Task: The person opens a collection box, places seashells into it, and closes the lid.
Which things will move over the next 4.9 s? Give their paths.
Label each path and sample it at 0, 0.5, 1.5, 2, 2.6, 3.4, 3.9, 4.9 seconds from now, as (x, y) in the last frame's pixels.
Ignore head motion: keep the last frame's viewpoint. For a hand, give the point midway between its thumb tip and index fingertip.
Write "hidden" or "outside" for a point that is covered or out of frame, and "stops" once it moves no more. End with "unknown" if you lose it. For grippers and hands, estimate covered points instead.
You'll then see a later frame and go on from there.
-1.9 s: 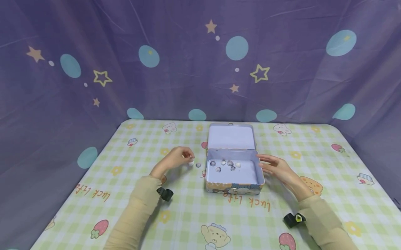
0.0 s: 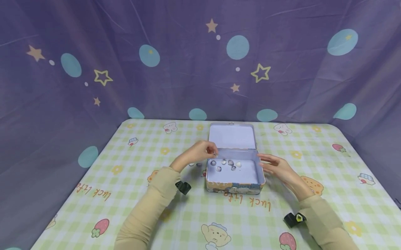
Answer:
small gray and white seashell: (216, 156) (221, 160) (227, 166) stops
left hand: (212, 156) (216, 160) (220, 165) (211, 160) (199, 156) (192, 157) (190, 159) (189, 163)

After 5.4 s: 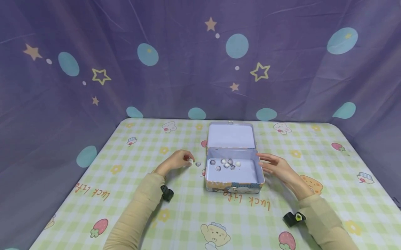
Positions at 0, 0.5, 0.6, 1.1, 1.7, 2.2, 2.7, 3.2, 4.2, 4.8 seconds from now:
small white seashell: (190, 162) (191, 163) (191, 163) (193, 159) (199, 158) (206, 158) (215, 160) (221, 163) (222, 179) (222, 179)
left hand: (188, 163) (188, 163) (188, 163) (191, 159) (197, 158) (204, 159) (212, 161) (218, 164) (220, 164) (211, 159)

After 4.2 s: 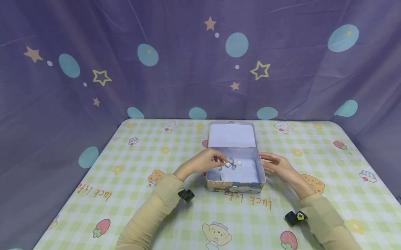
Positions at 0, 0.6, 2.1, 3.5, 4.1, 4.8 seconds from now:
left hand: (220, 164) (211, 159) (196, 159) (196, 163) stops

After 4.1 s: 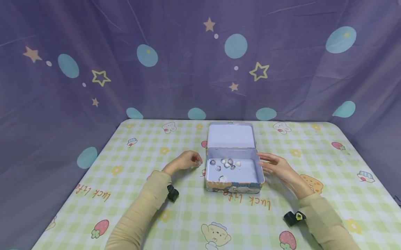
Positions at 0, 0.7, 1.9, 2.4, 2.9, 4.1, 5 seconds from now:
small gray seashell: (199, 163) (198, 164) (200, 157) (205, 154) (212, 158) (226, 173) (226, 173)
left hand: (196, 164) (195, 165) (197, 158) (203, 155) (209, 157) (220, 164) (215, 159)

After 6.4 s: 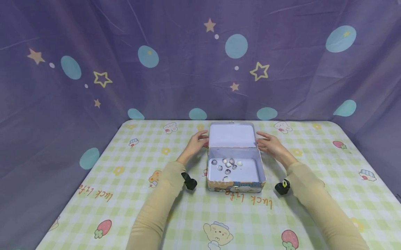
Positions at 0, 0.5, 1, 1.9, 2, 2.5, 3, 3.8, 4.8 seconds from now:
cartoon tin box with hinged lid: (234, 158) (235, 158) (234, 154) (235, 155) (235, 156) (235, 163) (236, 167) stops
left hand: (204, 134) (205, 137) (204, 133) (202, 130) (202, 131) (202, 141) (205, 152) (205, 169) (207, 176)
right hand: (253, 136) (252, 136) (254, 134) (258, 133) (259, 134) (260, 143) (260, 152) (258, 170) (252, 180)

